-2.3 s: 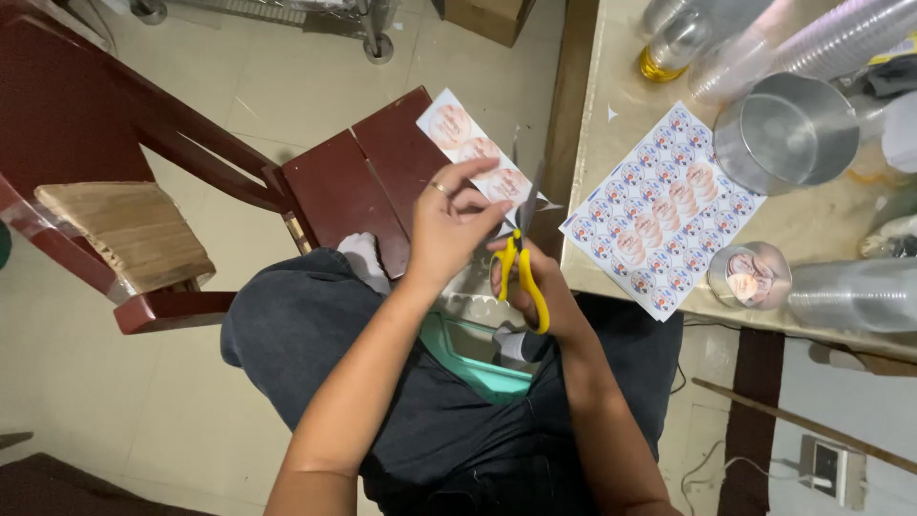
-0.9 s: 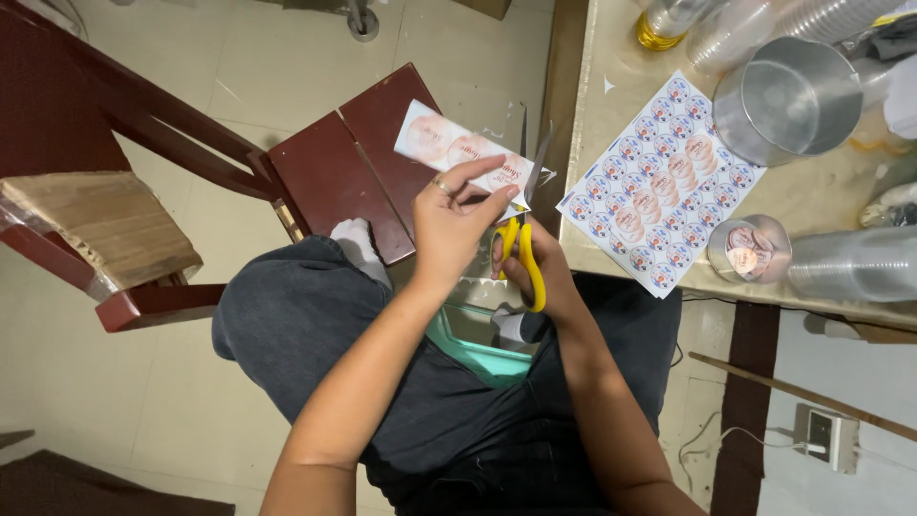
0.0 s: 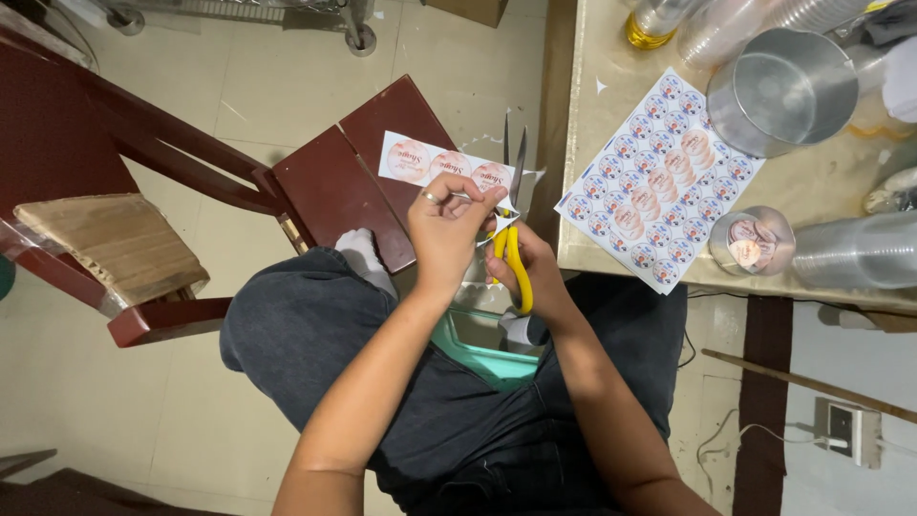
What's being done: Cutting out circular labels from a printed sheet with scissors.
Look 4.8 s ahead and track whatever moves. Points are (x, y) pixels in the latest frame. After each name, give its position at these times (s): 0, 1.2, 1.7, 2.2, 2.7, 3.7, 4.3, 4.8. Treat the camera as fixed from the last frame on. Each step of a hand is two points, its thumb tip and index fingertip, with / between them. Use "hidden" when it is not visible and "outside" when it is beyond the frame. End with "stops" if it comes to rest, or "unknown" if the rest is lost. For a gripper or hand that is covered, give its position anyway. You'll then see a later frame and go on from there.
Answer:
left hand: (496, 194)/(479, 199) (500, 203)/(491, 193) (495, 201)/(486, 191) (501, 199)/(487, 184) (502, 199)/(488, 177) (504, 202)/(490, 180) stops

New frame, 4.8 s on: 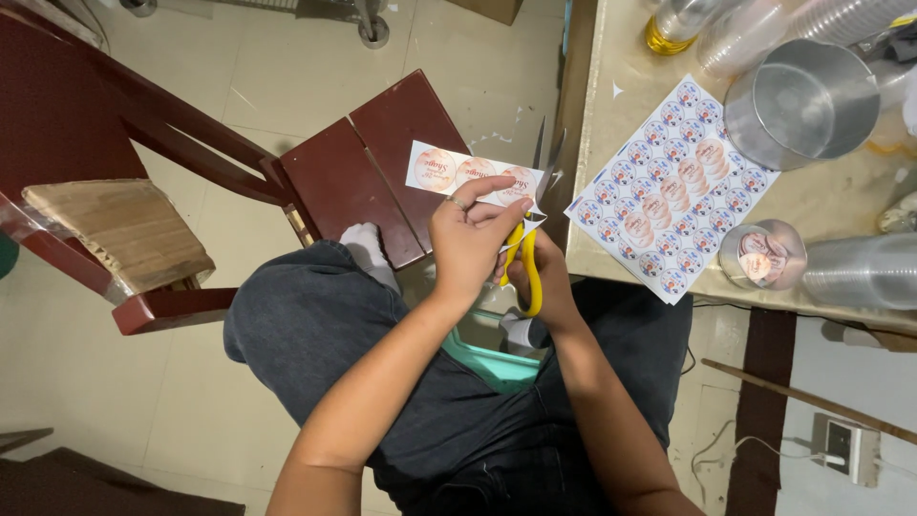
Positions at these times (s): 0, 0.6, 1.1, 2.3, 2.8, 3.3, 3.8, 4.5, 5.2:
yellow-handled scissors: (527, 228) (532, 228) (532, 230) (536, 228) (539, 229) (541, 230) (545, 230) stops
strip of three round pink labels: (473, 176) (473, 174) (475, 172) (476, 170) (476, 169) (478, 167) (482, 166) (498, 146) (504, 146)
right hand: (512, 267)/(501, 242) (516, 266)/(508, 238) (520, 264)/(510, 241) (526, 269)/(515, 233) (529, 269)/(520, 238) (534, 271)/(520, 234) (536, 272)/(521, 235) (536, 265)/(524, 225) (539, 267)/(522, 223)

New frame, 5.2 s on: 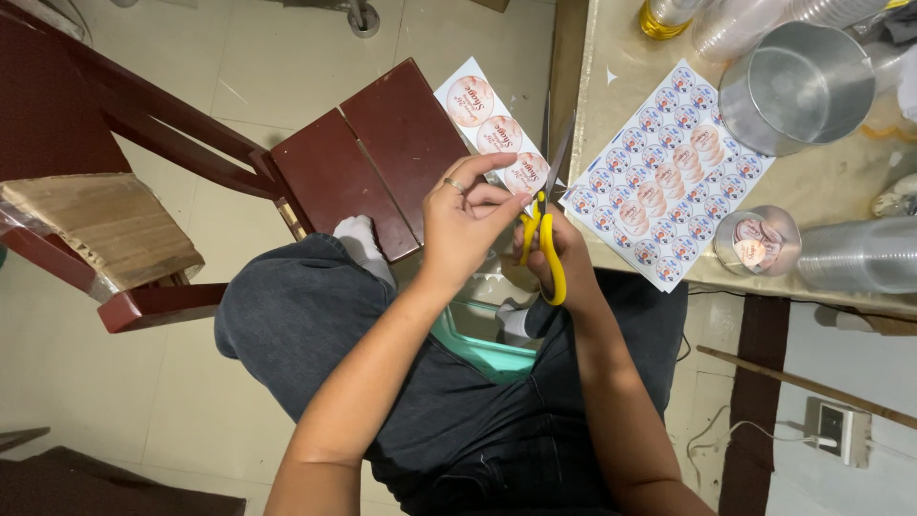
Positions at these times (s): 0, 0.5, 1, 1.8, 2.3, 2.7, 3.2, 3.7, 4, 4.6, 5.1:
strip of three round pink labels: (497, 135) (499, 136) (501, 136) (503, 136) (505, 138) (507, 140) (509, 142) (513, 139) (531, 123) stops
left hand: (522, 197)/(511, 159) (522, 202)/(513, 163) (522, 203)/(515, 163) (518, 205)/(513, 164) (518, 207)/(515, 166) (516, 209)/(514, 166) (514, 211)/(514, 168) (509, 209)/(516, 163) (522, 191)/(485, 135) (520, 189)/(487, 141) (522, 191)/(502, 132)
right hand: (534, 257)/(517, 214) (536, 259)/(521, 220) (530, 256)/(525, 220) (531, 255)/(528, 217) (535, 260)/(528, 219) (537, 265)/(526, 224) (541, 271)/(531, 228) (544, 269)/(529, 228) (529, 258)/(525, 216) (537, 260)/(522, 209) (524, 255)/(521, 216)

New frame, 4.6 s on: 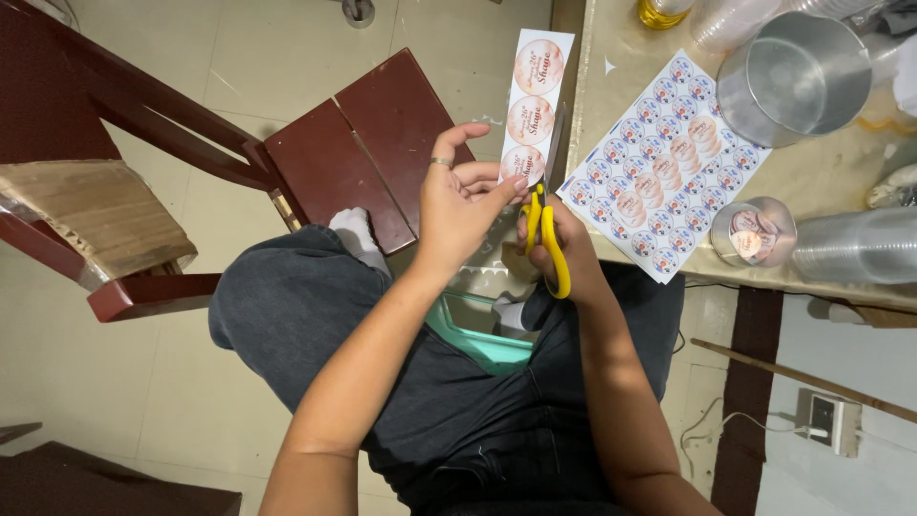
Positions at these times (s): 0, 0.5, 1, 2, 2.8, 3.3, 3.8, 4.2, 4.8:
yellow-handled scissors: (542, 205) (542, 205) (545, 207) (550, 210) (552, 212) (566, 198) (528, 208) (531, 207) (536, 206)
strip of three round pink labels: (530, 118) (532, 117) (536, 120) (540, 130) (545, 134) (583, 117) (543, 133) stops
left hand: (518, 181)/(485, 131) (521, 183)/(501, 123) (523, 188)/(507, 120) (519, 192)/(513, 126) (518, 196)/(517, 129) (548, 214)/(553, 200) (515, 179)/(515, 197) stops
right hand: (535, 254)/(520, 202) (522, 248)/(519, 209) (537, 255)/(523, 204) (547, 263)/(525, 213) (545, 263)/(529, 217) (537, 234)/(540, 201) (496, 244)/(512, 218) (516, 245)/(509, 213) (521, 258)/(518, 218)

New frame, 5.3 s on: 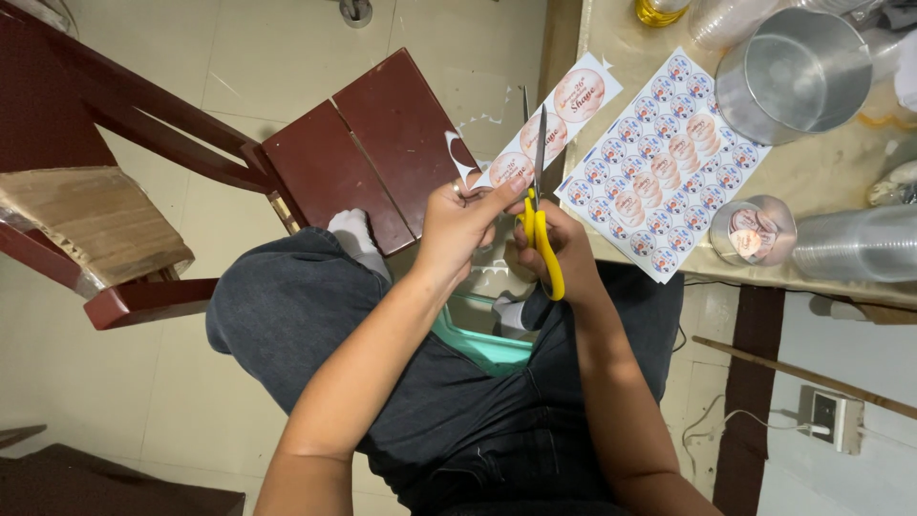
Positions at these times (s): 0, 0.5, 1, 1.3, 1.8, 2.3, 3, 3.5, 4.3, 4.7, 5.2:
strip of three round pink labels: (545, 136) (535, 143) (544, 146) (546, 149) (547, 151) (546, 151) (544, 153) (543, 150) (551, 156) (553, 159) (553, 166)
right hand: (519, 259)/(515, 216) (496, 260)/(503, 219) (522, 260)/(508, 221) (531, 263)/(503, 211) (528, 263)/(509, 228) (522, 264)/(511, 220) (524, 267)/(511, 221) (525, 266)/(510, 219) (533, 270)/(523, 237) (536, 270)/(523, 232) (538, 274)/(520, 222)

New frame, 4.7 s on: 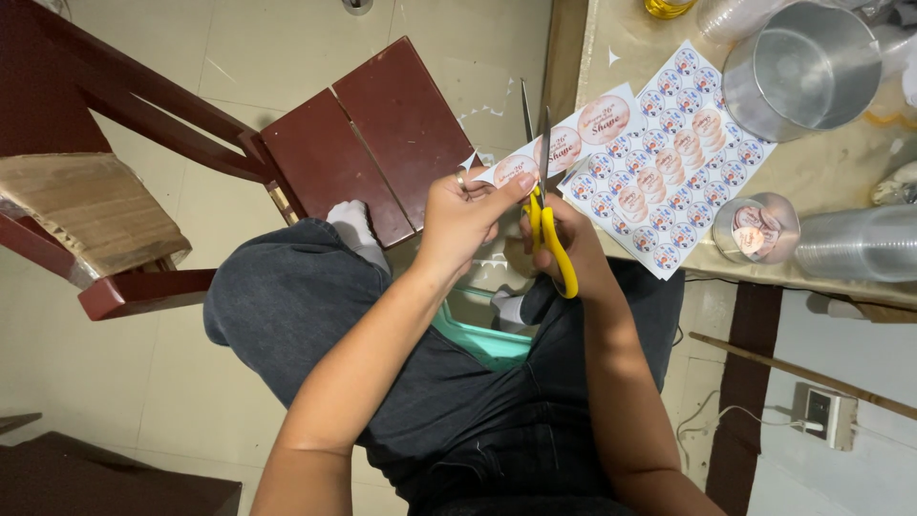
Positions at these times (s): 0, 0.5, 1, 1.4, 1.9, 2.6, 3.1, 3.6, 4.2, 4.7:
left hand: (525, 179)/(523, 189) (522, 181)/(524, 185) (522, 184)/(524, 192) (521, 183)/(524, 189) (524, 184)/(526, 188) (522, 182)/(522, 188) (524, 180)/(524, 186) (523, 180)/(523, 186) (520, 171)/(520, 175) (510, 166)/(509, 185)
right hand: (538, 262)/(525, 223) (540, 266)/(522, 212) (558, 268)/(519, 214) (553, 267)/(518, 213) (547, 267)/(518, 214) (551, 264)/(517, 214) (550, 262)/(518, 212) (541, 263)/(517, 213) (537, 255)/(513, 211) (527, 252)/(507, 211)

